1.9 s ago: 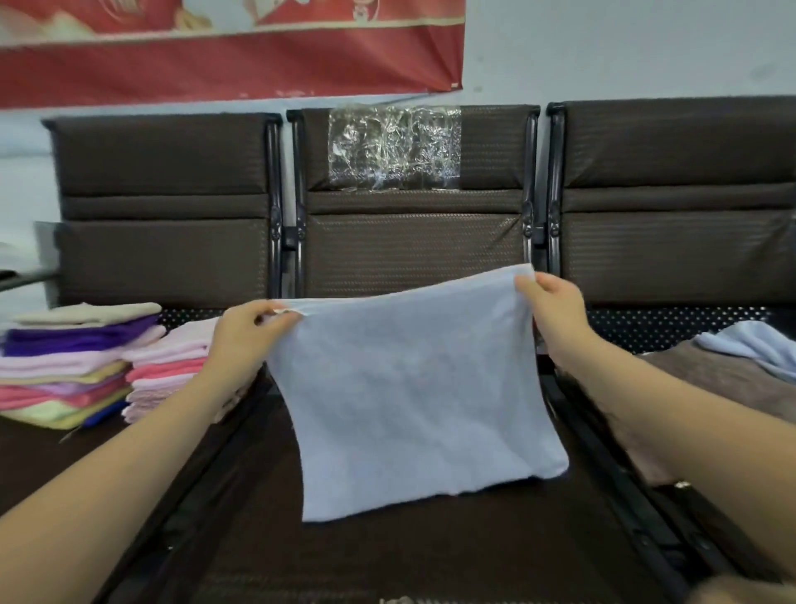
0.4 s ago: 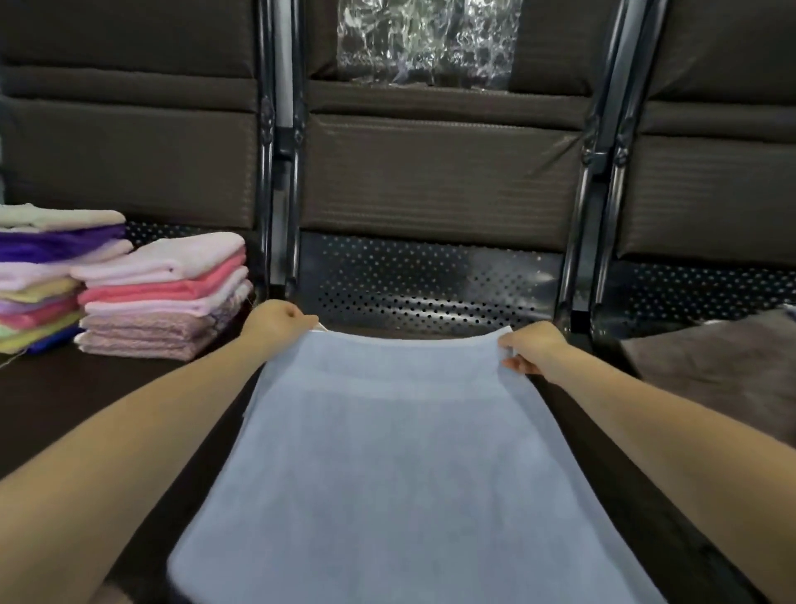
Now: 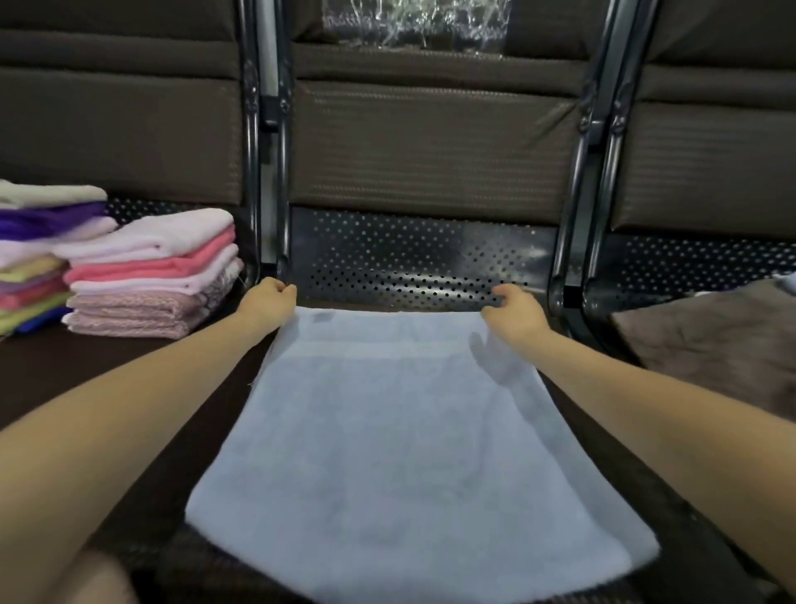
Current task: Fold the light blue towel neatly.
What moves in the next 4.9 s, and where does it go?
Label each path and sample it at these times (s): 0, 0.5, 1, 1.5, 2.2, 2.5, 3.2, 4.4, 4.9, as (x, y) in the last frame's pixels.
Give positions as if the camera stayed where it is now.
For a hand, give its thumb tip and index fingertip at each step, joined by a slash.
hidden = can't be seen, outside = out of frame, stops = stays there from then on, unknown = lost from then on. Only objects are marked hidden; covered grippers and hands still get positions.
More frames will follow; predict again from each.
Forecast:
light blue towel: (404, 448) (398, 424) (398, 424) (398, 424) (396, 420) (414, 400) (407, 417) (393, 407) (356, 415)
left hand: (289, 285)/(286, 302) (269, 427)/(258, 412) (187, 535)/(207, 480) (204, 556)/(229, 491) (385, 562)/(355, 530) (353, 419)/(360, 407) (222, 454)/(226, 458) (257, 367)/(237, 382) (221, 401)/(219, 411)
right hand: (484, 307)/(491, 289) (353, 512)/(349, 487) (380, 535)/(367, 492) outside/(386, 516) (444, 496)/(471, 516) (470, 451)/(510, 473) (555, 438)/(568, 463) (486, 399)/(509, 384) (475, 333)/(470, 340)

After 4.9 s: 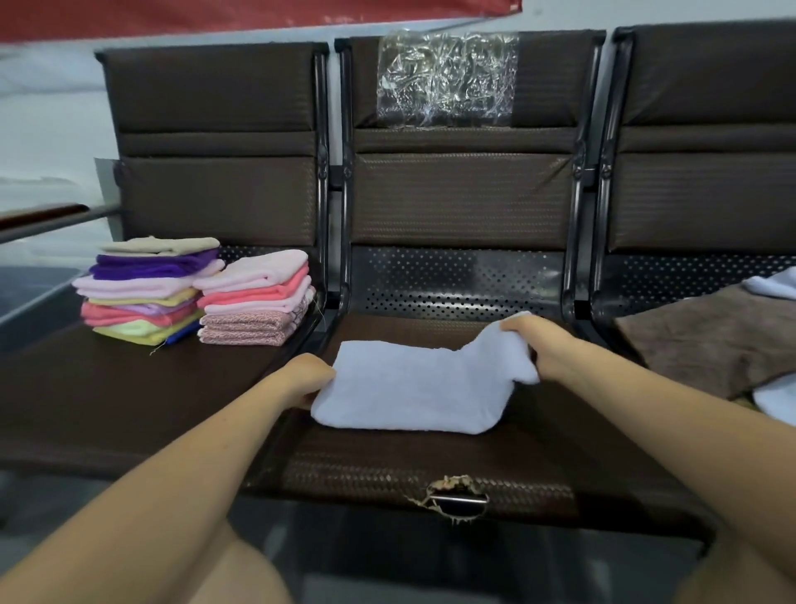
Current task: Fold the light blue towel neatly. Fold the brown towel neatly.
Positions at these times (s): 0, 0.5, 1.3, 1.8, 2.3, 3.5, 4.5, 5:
light blue towel: (420, 386) (369, 389) (414, 402) (377, 366) (272, 268) (261, 256) stops
brown towel: (709, 339) (709, 339) (709, 339) (709, 339) (709, 339) (709, 339) (753, 297) (552, 252)
left hand: (325, 380)/(327, 384) (306, 361)/(314, 383) (388, 361)/(381, 367) (345, 334)/(354, 347) (241, 250)/(243, 259) (598, 332)/(608, 339) (655, 315)/(660, 342) (480, 242)/(480, 271)
right hand: (502, 326)/(499, 332) (341, 331)/(346, 343) (433, 389)/(426, 398) (384, 347)/(388, 355) (301, 258)/(298, 261) (668, 306)/(650, 314) outside (630, 178)/(635, 183)

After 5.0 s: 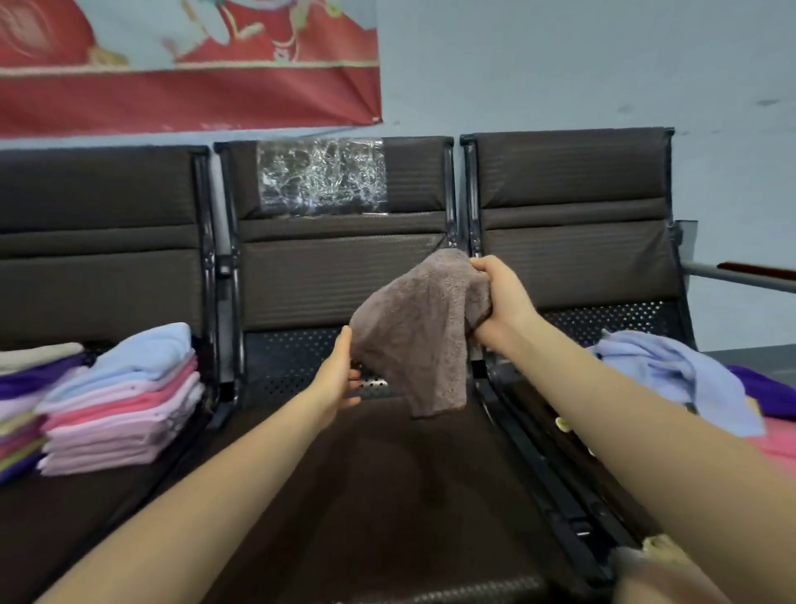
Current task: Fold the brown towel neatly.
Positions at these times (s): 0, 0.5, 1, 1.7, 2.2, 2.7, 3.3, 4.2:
brown towel: (420, 330) (310, 492) (287, 443) (250, 483) (246, 481) (274, 441) (290, 495) (327, 526)
left hand: (350, 328)/(361, 354) (293, 460)/(302, 458) (263, 427)/(281, 410) (248, 371)/(255, 371) (244, 370)/(249, 374) (218, 417)/(225, 401) (193, 348)/(204, 353) (282, 427)/(282, 412)
right hand: (461, 264)/(461, 271) (360, 427)/(368, 472) (336, 404)/(329, 396) (277, 417)/(271, 415) (276, 413)/(270, 404) (358, 356)/(350, 355) (378, 319)/(368, 328) (313, 502)/(323, 506)

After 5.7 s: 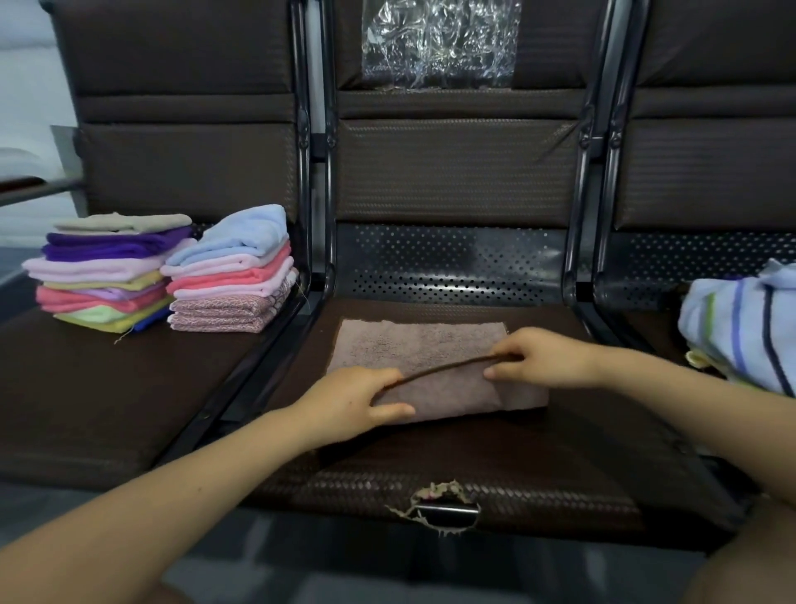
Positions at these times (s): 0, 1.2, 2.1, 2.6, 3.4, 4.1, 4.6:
brown towel: (435, 371) (447, 411) (463, 381) (420, 396) (412, 385) (241, 231) (229, 222)
left hand: (414, 407)/(404, 393) (355, 391)/(346, 387) (367, 377)/(369, 379) (348, 360)/(363, 378) (396, 348)/(396, 367) (225, 235)/(237, 226) (225, 231)/(223, 238)
right hand: (481, 373)/(498, 383) (494, 369)/(506, 371) (501, 323)/(508, 323) (382, 357)/(380, 361) (425, 364)/(429, 374) (292, 222)/(291, 228) (301, 244)/(309, 240)

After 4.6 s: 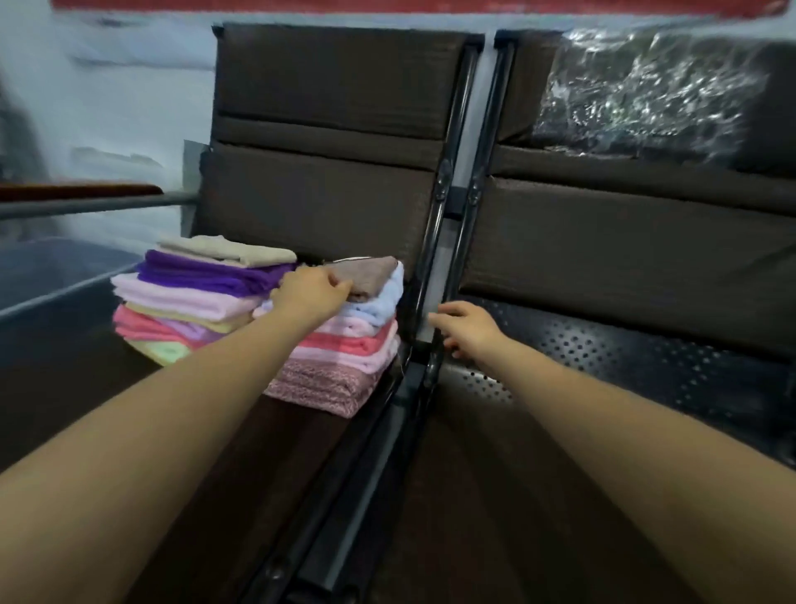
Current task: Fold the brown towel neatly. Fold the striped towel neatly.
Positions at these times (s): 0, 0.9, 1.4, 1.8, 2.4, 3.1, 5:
brown towel: (358, 275) hidden hidden hidden (341, 274) stops
pale blue striped towel: outside outside outside outside outside outside (680, 573)
left hand: (341, 281)/(334, 287) outside outside outside outside outside (528, 433)/(550, 433)
right hand: (429, 314)/(435, 310) outside outside outside outside outside (751, 402)/(731, 408)

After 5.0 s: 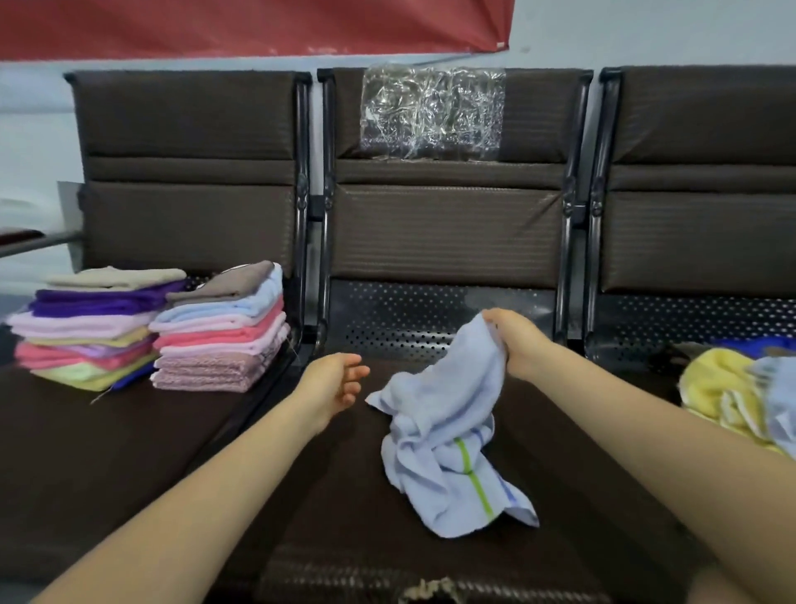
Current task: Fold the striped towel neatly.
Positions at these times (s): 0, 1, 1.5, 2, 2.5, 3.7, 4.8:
pale blue striped towel: (448, 430) (446, 435) (441, 429) (449, 465) (435, 427) (449, 416) (447, 426)
left hand: (347, 367)/(358, 363) (384, 371)/(396, 364) (357, 388)/(370, 386) (379, 400)/(360, 423) (342, 330)/(341, 337) (436, 395)/(438, 413) (370, 432)/(365, 418)
right hand: (477, 318)/(468, 325) (475, 365)/(472, 368) (521, 360)/(514, 368) (506, 384)/(538, 406) (506, 335)/(502, 331) (498, 377)/(489, 393) (497, 380)/(498, 373)

